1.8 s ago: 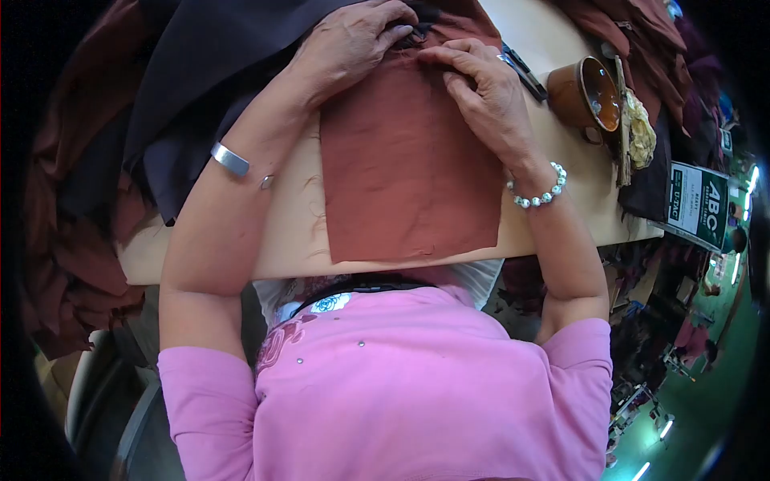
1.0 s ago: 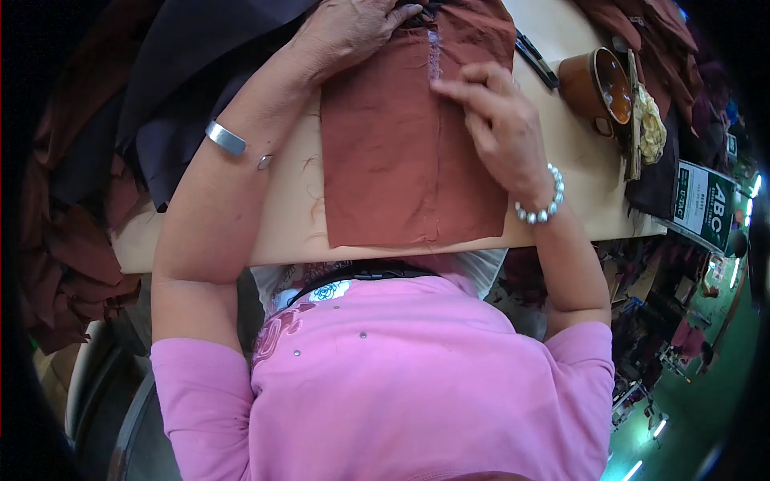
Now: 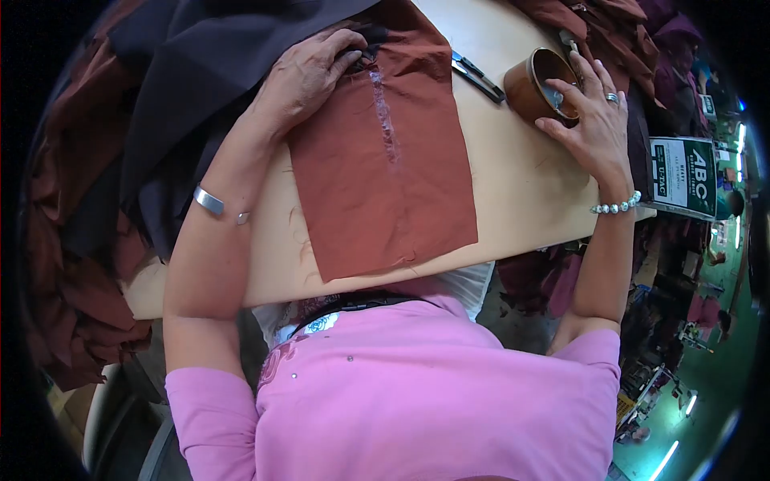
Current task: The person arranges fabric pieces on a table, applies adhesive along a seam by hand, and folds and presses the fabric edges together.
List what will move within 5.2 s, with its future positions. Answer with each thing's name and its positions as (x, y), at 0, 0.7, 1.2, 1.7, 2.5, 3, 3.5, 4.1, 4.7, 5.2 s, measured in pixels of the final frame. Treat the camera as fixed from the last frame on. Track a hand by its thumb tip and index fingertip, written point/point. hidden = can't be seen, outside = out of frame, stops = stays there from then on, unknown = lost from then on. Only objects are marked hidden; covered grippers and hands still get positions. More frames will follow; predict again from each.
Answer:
rust and navy sewn fabric piece: (361, 102) (355, 106) (352, 113) (352, 116) (355, 109) (353, 112) (349, 112) (346, 111) (349, 108) (354, 107)
right hand: (547, 117)/(559, 83) (496, 143)/(484, 124) (423, 173)/(396, 167) (423, 254)/(405, 235) (554, 117)/(563, 88) (400, 88)/(381, 71) (394, 89)/(364, 71) (413, 143)/(378, 137) (425, 224)/(396, 206) (549, 121)/(558, 86)

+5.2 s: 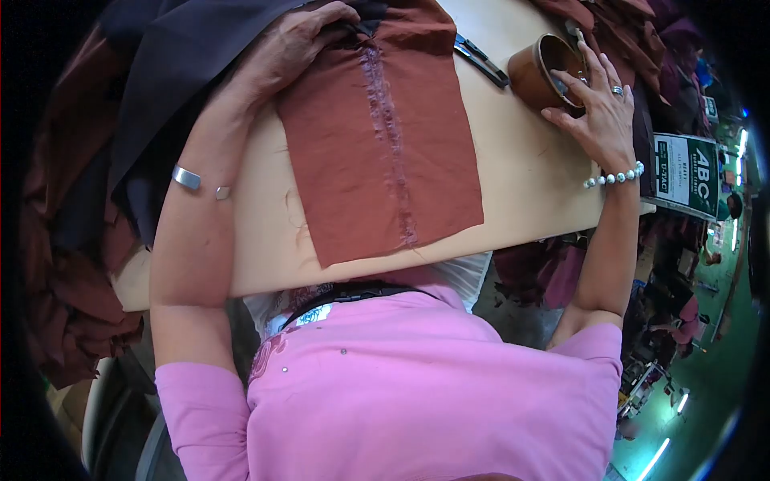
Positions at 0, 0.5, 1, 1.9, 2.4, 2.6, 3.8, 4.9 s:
rust and navy sewn fabric piece: (351, 87) (347, 90) (347, 92) (348, 89) (364, 88) (333, 91) (131, 35) hidden
left hand: (342, 33)/(350, 27) (343, 31)/(347, 25) (344, 30)/(349, 25) (343, 30)/(351, 19) (360, 55)/(393, 22) (371, 76)/(390, 28) unknown
right hand: (554, 109)/(564, 74) (494, 143)/(483, 125) (436, 208)/(396, 202) (426, 247)/(407, 222) unknown

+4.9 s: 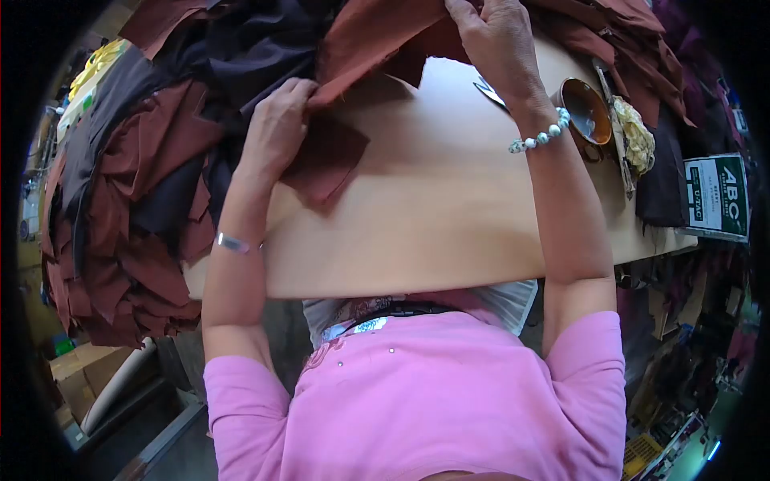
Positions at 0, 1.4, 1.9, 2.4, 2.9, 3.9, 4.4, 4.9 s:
rust and navy sewn fabric piece: (343, 54) (376, 80) (426, 94) (420, 91) (423, 86) (406, 95) (415, 94) (415, 127)
left hand: (315, 90)/(317, 88) (341, 68)/(361, 84) (407, 69)/(424, 67) (408, 83)/(424, 80) (425, 74)/(444, 78) (349, 102)/(340, 87) (385, 117)/(384, 97) (345, 170)/(343, 155)
right hand: outside (437, 132)/(451, 55) (488, 154)/(502, 104) (445, 62)/(455, 5) (455, 57)/(472, 12) (456, 71)/(463, 27) (450, 65)/(454, 39) (456, 69)/(461, 25)

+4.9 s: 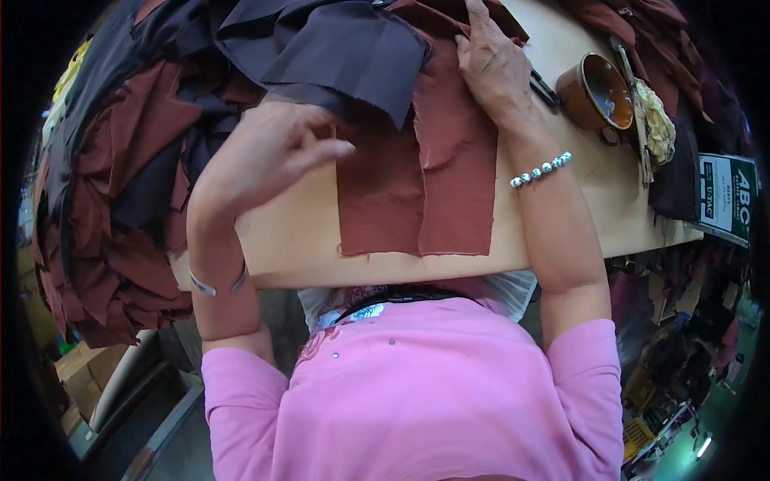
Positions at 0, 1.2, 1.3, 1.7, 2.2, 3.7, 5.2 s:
rust and navy sewn fabric piece: (415, 96) (404, 92) (407, 84) (409, 89) (420, 86) (427, 118) (425, 130)
left hand: (333, 148)/(331, 130) (394, 84)/(395, 64) (391, 80)/(394, 57) (388, 63)/(392, 47) (429, 124)/(414, 78) (418, 199)/(443, 171) (427, 251)/(464, 224)
right hand: (463, 34)/outside (460, 17)/outside (472, 10)/outside (480, 28)/outside (469, 22)/outside (473, 149)/(490, 79) (506, 213)/(519, 168)

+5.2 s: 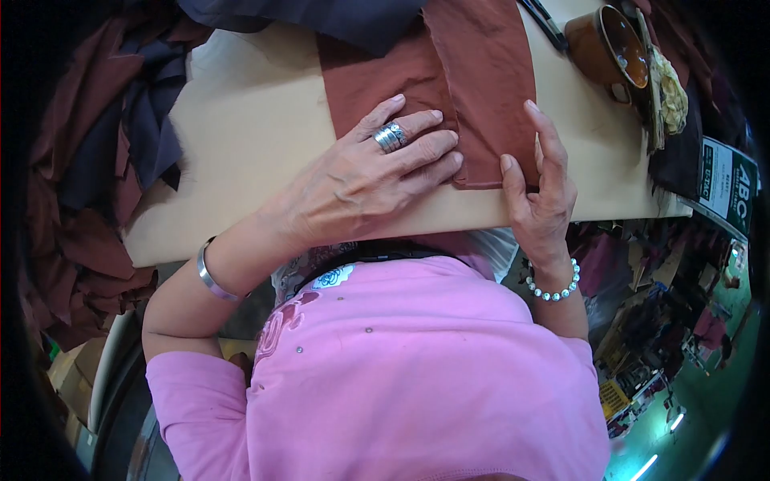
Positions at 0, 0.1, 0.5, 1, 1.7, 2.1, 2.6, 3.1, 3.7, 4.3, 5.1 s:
rust and navy sewn fabric piece: (411, 54) (412, 52) (411, 50) (414, 51) (415, 48) (417, 49) (420, 53) (424, 57) (426, 55) (428, 52) (428, 47)
left hand: (409, 200)/(456, 168) (405, 200)/(457, 174) (398, 173)/(442, 133) (401, 158)/(446, 115) (402, 146)/(447, 115) (404, 153)/(457, 124) (394, 125)/(436, 99) (401, 144)/(454, 125) (407, 106)/(454, 85) (417, 146)/(461, 127) (401, 90)/(459, 72)
right hand: (506, 158)/(529, 106) (510, 154)/(532, 97) (515, 115)/(529, 58) (520, 115)/(520, 57) (514, 84)/(521, 24) (516, 78)/(517, 25) (517, 87)/(526, 27) (518, 82)/(525, 27) (517, 63)/(528, 7) (517, 61)/(521, 9) (524, 39)/outside

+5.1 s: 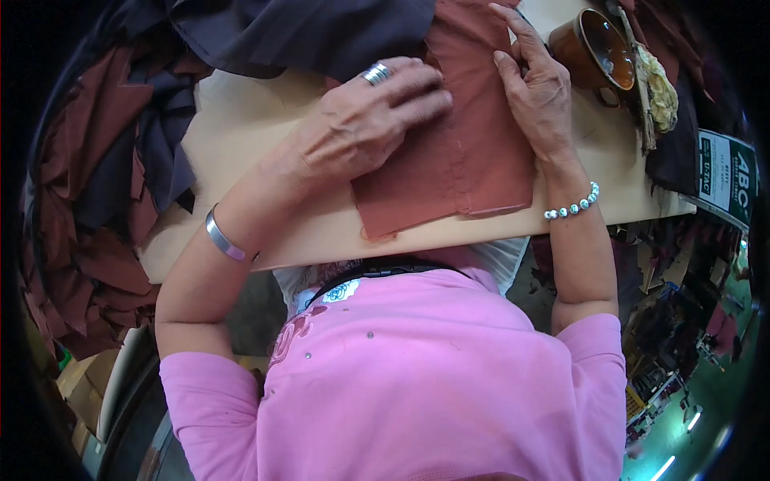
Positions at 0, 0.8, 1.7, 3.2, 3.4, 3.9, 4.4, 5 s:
rust and navy sewn fabric piece: (415, 72) (416, 69) (410, 66) (396, 60) stops
left hand: (393, 116)/(446, 95) (402, 132)/(455, 113) (389, 75)/(433, 59) outside outside stops
right hand: (506, 54)/(500, 6) (504, 53)/(505, 4) (494, 27)/outside (432, 77)/(412, 50) (431, 75)/(414, 49) (441, 71)/(409, 30) (434, 58)/(413, 16) (444, 88)/(424, 59)

